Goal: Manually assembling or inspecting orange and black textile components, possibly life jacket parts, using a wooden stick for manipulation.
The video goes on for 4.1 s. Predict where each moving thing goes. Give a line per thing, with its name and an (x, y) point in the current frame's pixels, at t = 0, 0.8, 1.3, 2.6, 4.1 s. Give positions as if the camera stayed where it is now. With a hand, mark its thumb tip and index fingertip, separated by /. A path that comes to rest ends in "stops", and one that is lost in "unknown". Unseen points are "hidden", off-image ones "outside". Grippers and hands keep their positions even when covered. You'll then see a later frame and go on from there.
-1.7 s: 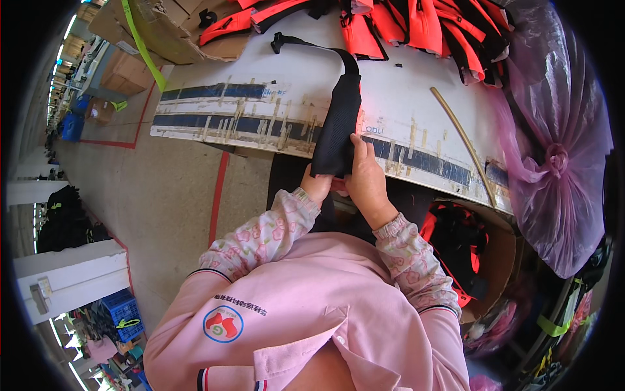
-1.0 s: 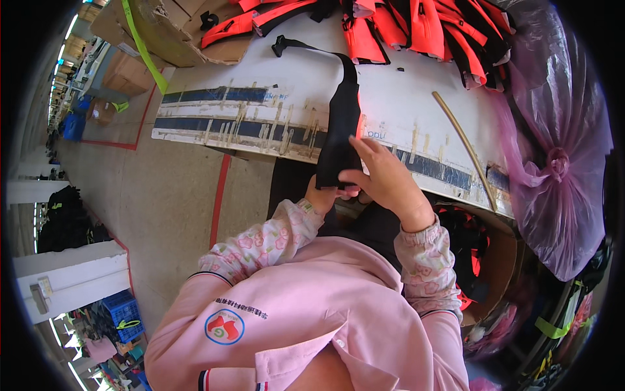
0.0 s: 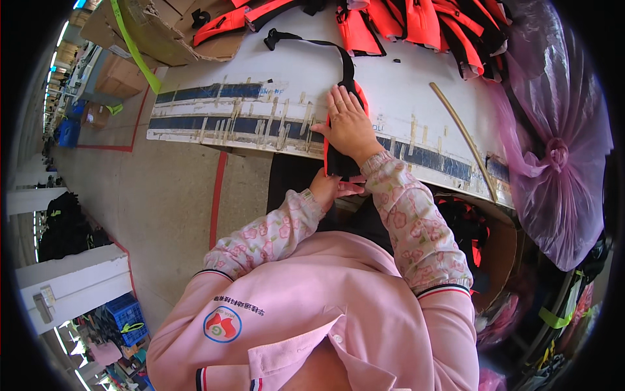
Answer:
orange and black pouch with buckle strap: (345, 132) (351, 127) (352, 128) (357, 131) (353, 114)
wooden stick: (467, 138) (463, 129) (402, 224) (384, 197) (475, 140)
left hand: (342, 172)/(353, 166) (356, 166)/(364, 169) (358, 167)/(369, 172) (364, 174)/(373, 175) (355, 154)/(362, 161)
right hand: (316, 125)/(334, 92) (490, 188)/(492, 184) (445, 272)/(443, 273) (394, 241)/(385, 255) (499, 174)/(503, 170)

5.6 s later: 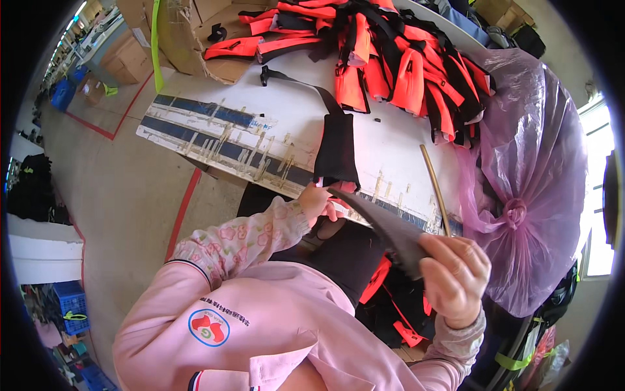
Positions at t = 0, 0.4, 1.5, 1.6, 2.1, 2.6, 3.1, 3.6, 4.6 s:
orange and black pouch with buckle strap: (337, 152) (342, 152) (334, 183) (334, 182) (333, 177) (342, 179) (341, 180) (346, 181) (351, 175)
gray foam pad: (386, 227) (348, 210) hidden hidden hidden hidden hidden hidden hidden
left hand: (337, 187)/(345, 190) (345, 200)/(354, 197) (332, 226)/(335, 209) (332, 226)/(335, 209) (333, 235)/(338, 218) (332, 223)/(334, 207) (323, 237)/(332, 227) (335, 230)/(339, 223) (347, 228)/(352, 227)
right hand: (431, 261)/(435, 257) (360, 250)/(351, 232) (325, 231)/(323, 231) (325, 231)/(324, 232) (315, 225)/(316, 227) (318, 229)/(320, 233) (313, 219)/(316, 223) (313, 225)/(316, 231) (324, 218)/(333, 221)

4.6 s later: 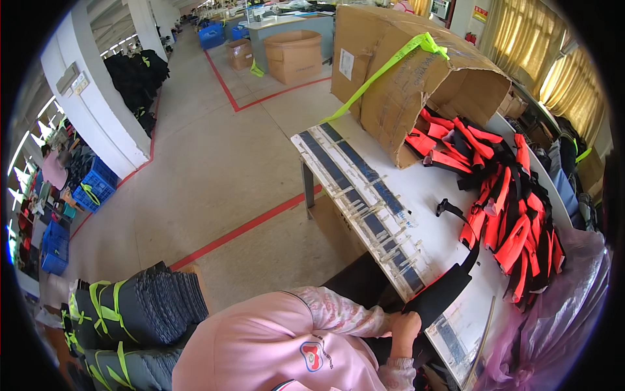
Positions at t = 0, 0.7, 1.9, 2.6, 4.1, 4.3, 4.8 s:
orange and black pouch with buckle strap: (438, 294) (442, 303) (428, 301) (431, 286) (431, 286) (430, 283) (412, 292)
left hand: (410, 332)/(412, 332) (414, 325)/(415, 329) (395, 328)/(395, 331) (412, 313)/(409, 318) (414, 308)/(407, 315) (410, 310)/(408, 313) (398, 316)/(392, 321)
right hand: (400, 315)/(404, 321) (412, 319)/(411, 323) (396, 324)/(401, 316) (436, 333)/(440, 324) (412, 327)/(414, 317) (425, 315)/(433, 303) (442, 272)/(463, 263)

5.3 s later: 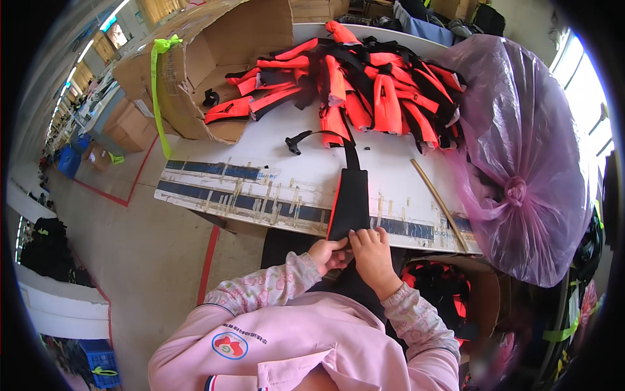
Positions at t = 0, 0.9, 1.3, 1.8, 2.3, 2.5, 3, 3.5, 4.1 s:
orange and black pouch with buckle strap: (351, 203) (377, 237) (509, 308) (422, 294) stops
orange and black pouch with buckle strap: (273, 100) (273, 100) (273, 100) (270, 96) (314, 127) (327, 160) (327, 209) (340, 221) (334, 203)
orange and black zippered pouch: hidden hidden hidden hidden hidden hidden (291, 148) (301, 109) (282, 138)
left hand: (342, 237)/(350, 244) (359, 217)/(368, 210) (309, 182)/(316, 180) (250, 119)/(249, 99) (288, 137)/(285, 142) (311, 188)/(309, 193) (300, 209)/(305, 216) (307, 113)/(294, 112) (306, 221)/(314, 214)
right hand: (355, 249)/(354, 234) (396, 272)/(396, 261) (531, 308)/(535, 296) (479, 342)/(484, 339) (458, 266)/(463, 253) (390, 241)/(395, 208) (355, 245)/(340, 224) (394, 267)/(370, 242) (368, 232)/(356, 209)

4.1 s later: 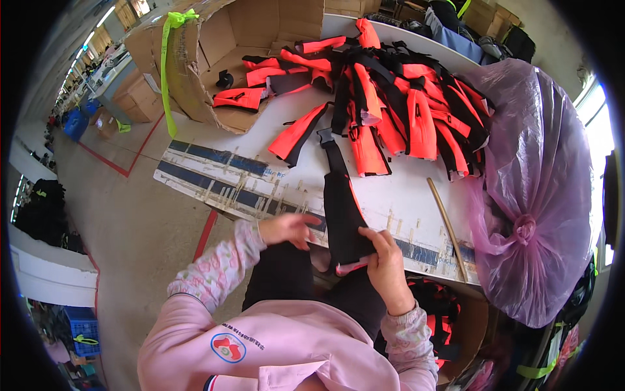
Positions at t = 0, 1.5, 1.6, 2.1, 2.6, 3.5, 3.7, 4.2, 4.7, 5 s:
wooden stick: (449, 228) (449, 228) (449, 228) (449, 228) (449, 228) (449, 228) (449, 228) (449, 228) (449, 218) (420, 260)
orange and black pouch with buckle strap: (345, 220) (331, 225) (330, 226) (328, 222) (329, 222) (335, 223) (337, 224) (345, 225) (341, 227) (340, 229)
left hand: (311, 231)/(319, 222) (324, 250)/(338, 256) (327, 251)/(337, 256) (325, 252)/(331, 251) (326, 246)/(335, 245) (333, 251)/(344, 253) (336, 250)/(345, 247) (335, 252)/(341, 249) (343, 254)/(352, 252) (344, 255)/(353, 256)
right hand: (374, 254)/(367, 230) (347, 253)/(346, 241) (346, 255)/(346, 241) (342, 254)/(344, 238) (342, 256)/(347, 235) unknown

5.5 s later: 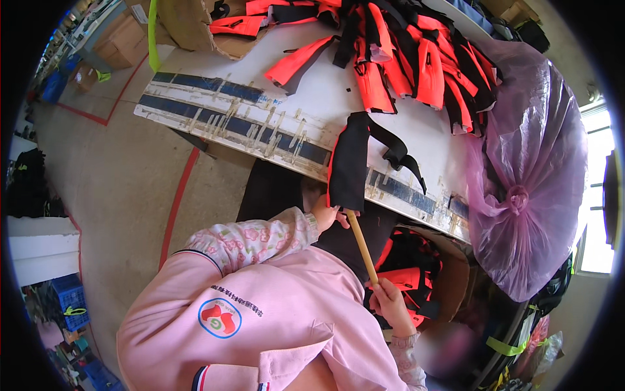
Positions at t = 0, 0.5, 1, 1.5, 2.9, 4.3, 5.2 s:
wooden stick: (360, 242) (347, 208) (357, 218) (359, 220) (445, 176) stops
orange and black pouch with buckle strap: (349, 164) (342, 161) (341, 165) (341, 155) (330, 109) (330, 141) (337, 127)
gray foam pad: hidden hidden hidden hidden hidden (391, 162) (378, 195)
left hand: (346, 199)/(356, 202) (343, 202)/(349, 202) (342, 207)/(348, 213) (346, 193)/(356, 197) (326, 138)/(338, 146) (332, 181)/(338, 189) (343, 163)/(352, 170)
right hand: (377, 286)/(370, 288) (352, 225)/(343, 230) (365, 247)/(364, 250) (362, 262)/(352, 271) (458, 217)/(461, 216) (416, 179)/(422, 178) (417, 227)/(410, 209)

